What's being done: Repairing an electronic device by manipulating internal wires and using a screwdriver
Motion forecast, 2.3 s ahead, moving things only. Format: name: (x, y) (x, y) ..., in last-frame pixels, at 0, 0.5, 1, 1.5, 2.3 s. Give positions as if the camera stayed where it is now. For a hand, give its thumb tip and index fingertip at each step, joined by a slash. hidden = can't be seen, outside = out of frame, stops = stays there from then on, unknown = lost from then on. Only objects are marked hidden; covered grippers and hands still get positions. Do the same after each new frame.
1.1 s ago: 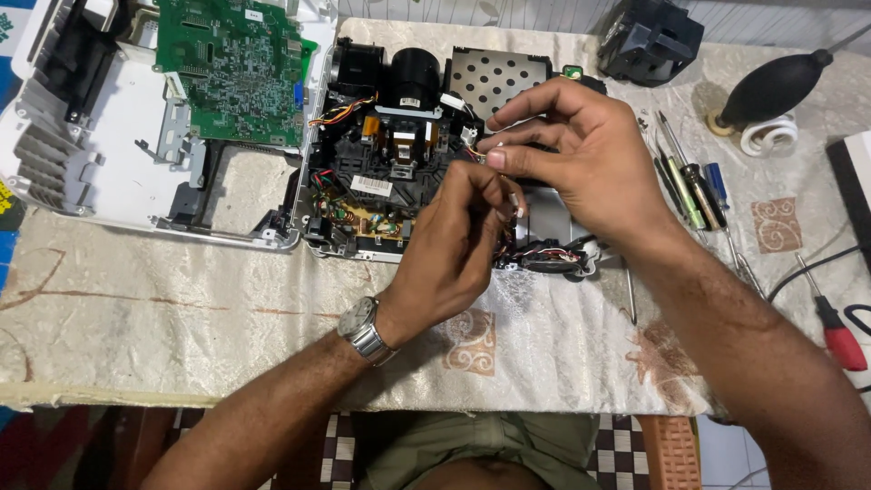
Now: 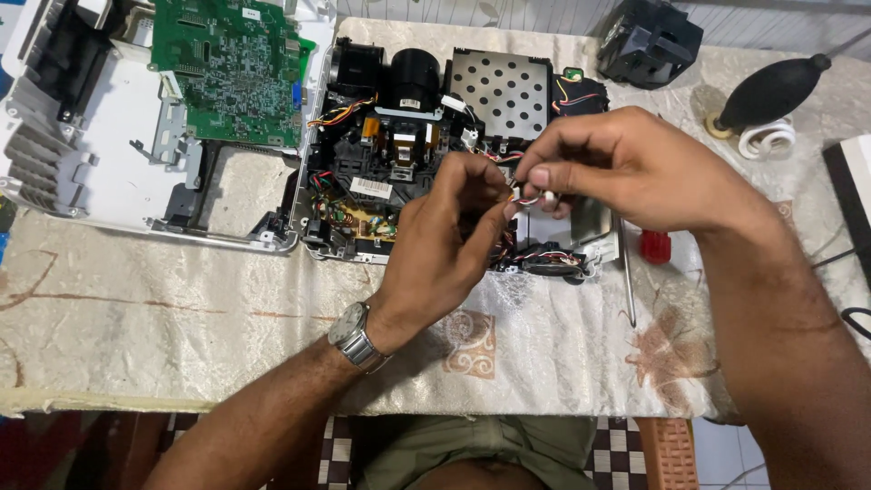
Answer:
thin red and white wire bundle with white connector: (527, 200) (510, 219) (512, 202) (509, 192) (522, 188)
left hand: (507, 204)/(497, 184) (501, 194)/(477, 181) (501, 192)/(469, 175) (503, 191)/(485, 144) (334, 129)/(317, 100)
right hand: (536, 181)/(519, 182) (535, 239)/(533, 247) (531, 196)/(524, 196) (520, 167)/(511, 125) (611, 158)/(613, 162)

